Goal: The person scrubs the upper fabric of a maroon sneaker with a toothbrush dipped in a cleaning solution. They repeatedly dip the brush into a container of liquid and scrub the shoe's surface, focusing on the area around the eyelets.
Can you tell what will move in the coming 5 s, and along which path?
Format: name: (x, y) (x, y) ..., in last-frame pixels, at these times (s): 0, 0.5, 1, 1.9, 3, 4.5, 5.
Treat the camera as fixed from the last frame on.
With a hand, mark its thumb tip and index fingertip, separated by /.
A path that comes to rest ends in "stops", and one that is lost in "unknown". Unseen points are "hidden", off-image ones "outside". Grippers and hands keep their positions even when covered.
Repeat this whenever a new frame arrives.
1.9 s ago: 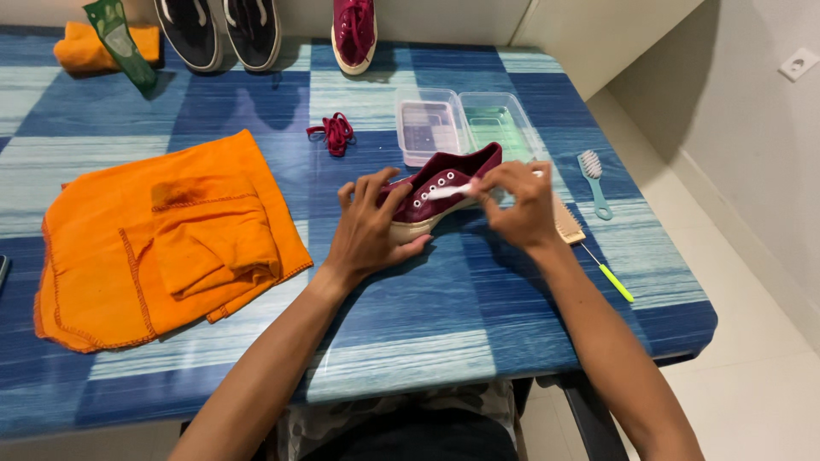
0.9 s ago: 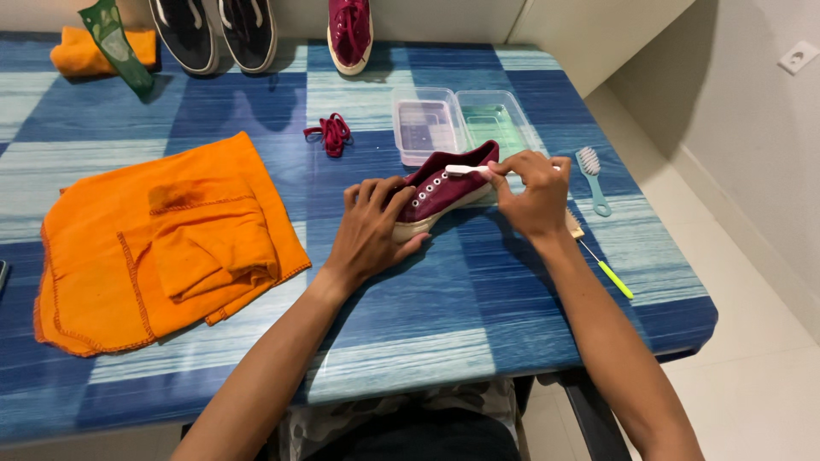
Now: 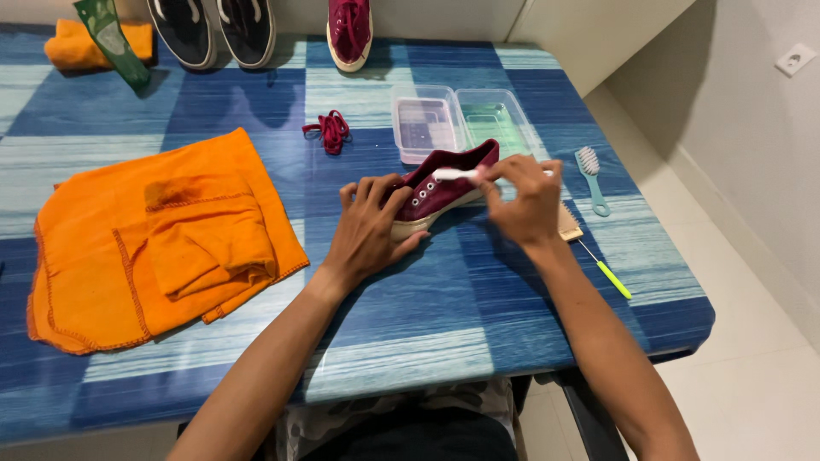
white and pink toothbrush: (477, 173) (466, 180) (480, 171) (462, 188) (443, 202) (460, 197) (454, 203)
right hand: (478, 170)/(488, 180) (462, 182)/(474, 187) (474, 175)/(485, 176) (463, 187)/(472, 191) (447, 198)/(459, 205) (456, 202)/(468, 202) (454, 201)/(468, 207)

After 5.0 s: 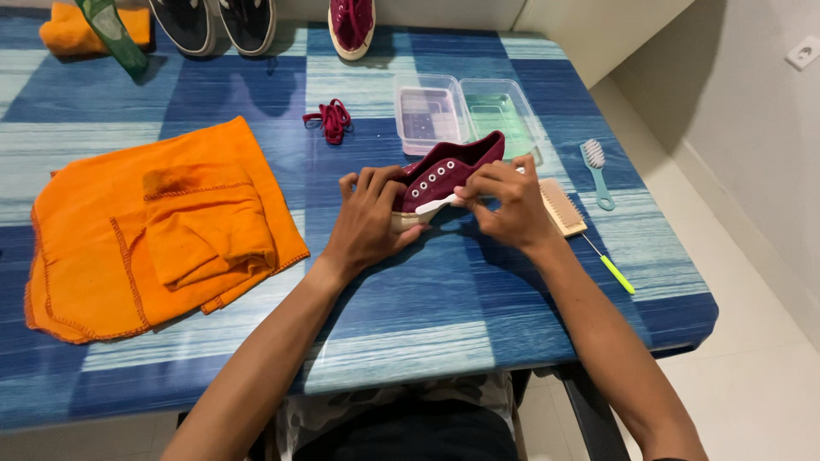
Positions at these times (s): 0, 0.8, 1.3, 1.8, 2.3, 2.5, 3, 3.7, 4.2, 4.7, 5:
maroon sneaker without laces: (442, 179) (443, 181) (447, 197) (448, 200) (450, 198) stops
white and pink toothbrush: (457, 196) (490, 158) (465, 120) (461, 123) (460, 134) (461, 134) (464, 135) (469, 128) (494, 152) (493, 184) (485, 189)
right hand: (457, 194)/(471, 200) (483, 163)/(496, 164) (476, 121)/(468, 115) (471, 126)/(463, 120) (468, 135)/(460, 130) (467, 135)/(461, 131) (470, 134)/(464, 131) (477, 131)/(470, 129) (489, 149)/(498, 139) (485, 186)/(501, 188) (481, 187)/(494, 190)

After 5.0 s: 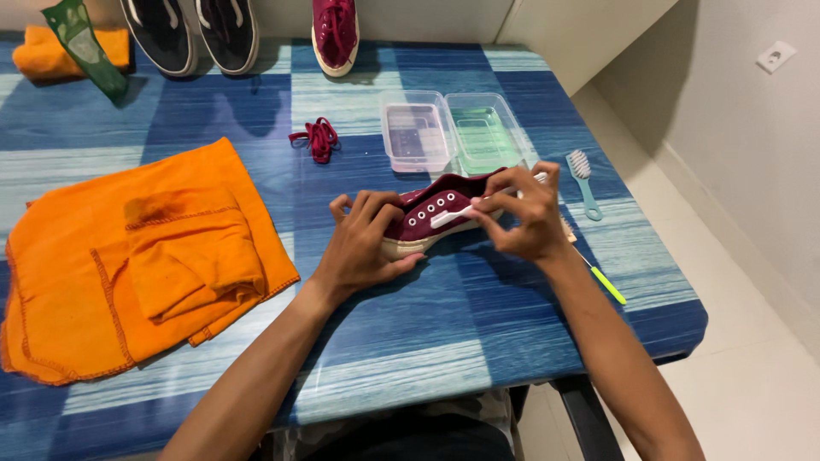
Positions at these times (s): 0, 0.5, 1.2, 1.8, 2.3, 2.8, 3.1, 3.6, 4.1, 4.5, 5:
white and pink toothbrush: (473, 207) (486, 201) (479, 205) (471, 216) (468, 217) (489, 202) (491, 208) (483, 211) (471, 219) (478, 213) (477, 213)

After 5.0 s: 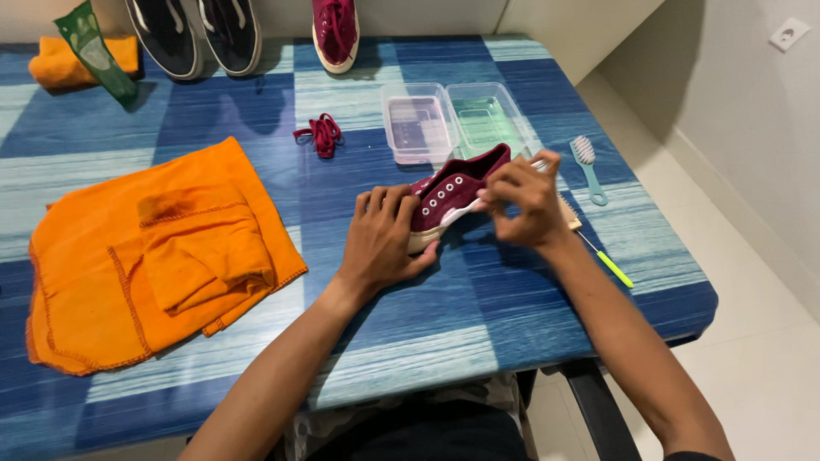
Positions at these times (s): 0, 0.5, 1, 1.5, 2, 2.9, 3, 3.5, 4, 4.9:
white and pink toothbrush: (480, 201) (466, 211) (479, 198) (481, 192) (468, 199) (465, 202) (469, 194) (482, 180) (485, 179) (453, 208)
left hand: (437, 241)/(415, 212) (430, 245)/(420, 196) (428, 245)/(426, 191) (429, 244)/(425, 192) (431, 243)/(415, 203) stops
right hand: (471, 198)/(491, 205) (459, 206)/(476, 213) (472, 195)/(487, 203) (478, 187)/(495, 197) (469, 189)/(484, 201) (470, 192)/(481, 205) (473, 191)/(483, 203) (483, 181)/(491, 193) (488, 179)/(493, 191) (449, 209)/(466, 215)

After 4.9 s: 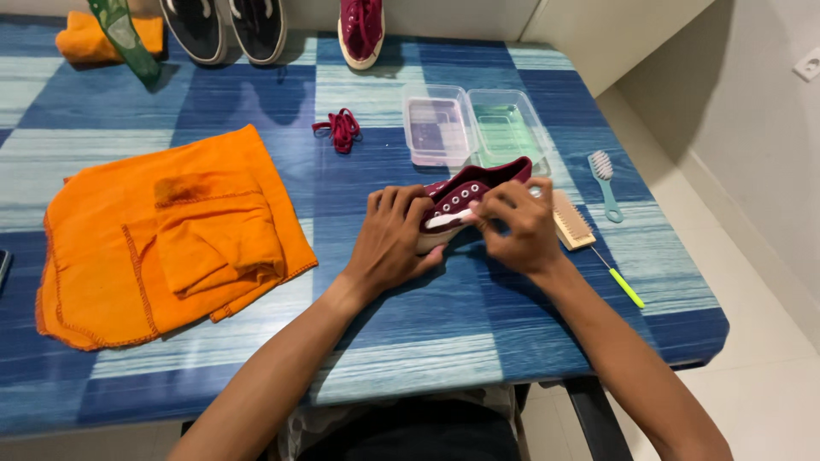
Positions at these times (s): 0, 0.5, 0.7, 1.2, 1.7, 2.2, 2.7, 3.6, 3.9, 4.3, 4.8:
white and pink toothbrush: (469, 213) (483, 198) (496, 187) (478, 203) (492, 192) (484, 196) (466, 218) (490, 195) (491, 192) (496, 187) (489, 190)
right hand: (465, 213)/(481, 221) (481, 196)/(495, 204) (493, 183)/(509, 193) (477, 200)/(492, 209) (490, 190)/(502, 205) (483, 193)/(496, 209) (467, 210)/(478, 223) (488, 191)/(499, 203) (488, 196)/(502, 205) (487, 190)/(500, 202) (487, 186)/(498, 197)

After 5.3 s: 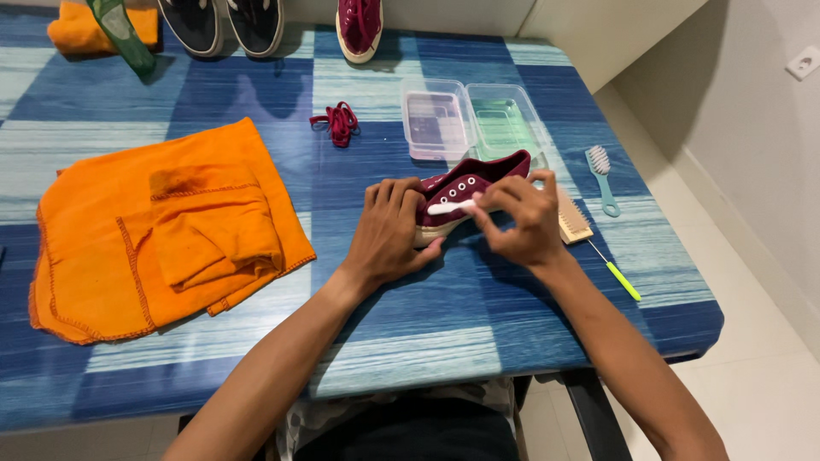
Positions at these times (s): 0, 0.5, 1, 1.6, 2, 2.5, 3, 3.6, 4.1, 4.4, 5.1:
white and pink toothbrush: (471, 204) (490, 190) (507, 182) (487, 198) (491, 193) (510, 179) (502, 195) (504, 194) (511, 191) (507, 195) (505, 199)
right hand: (471, 198)/(482, 205) (480, 192)/(499, 195) (488, 186)/(508, 189) (475, 198)/(496, 202) (480, 195)/(501, 198) (495, 184)/(516, 189) (484, 196)/(506, 197) (488, 196)/(513, 198) (494, 192)/(517, 193) (492, 197)/(515, 197) (489, 203)/(509, 202)

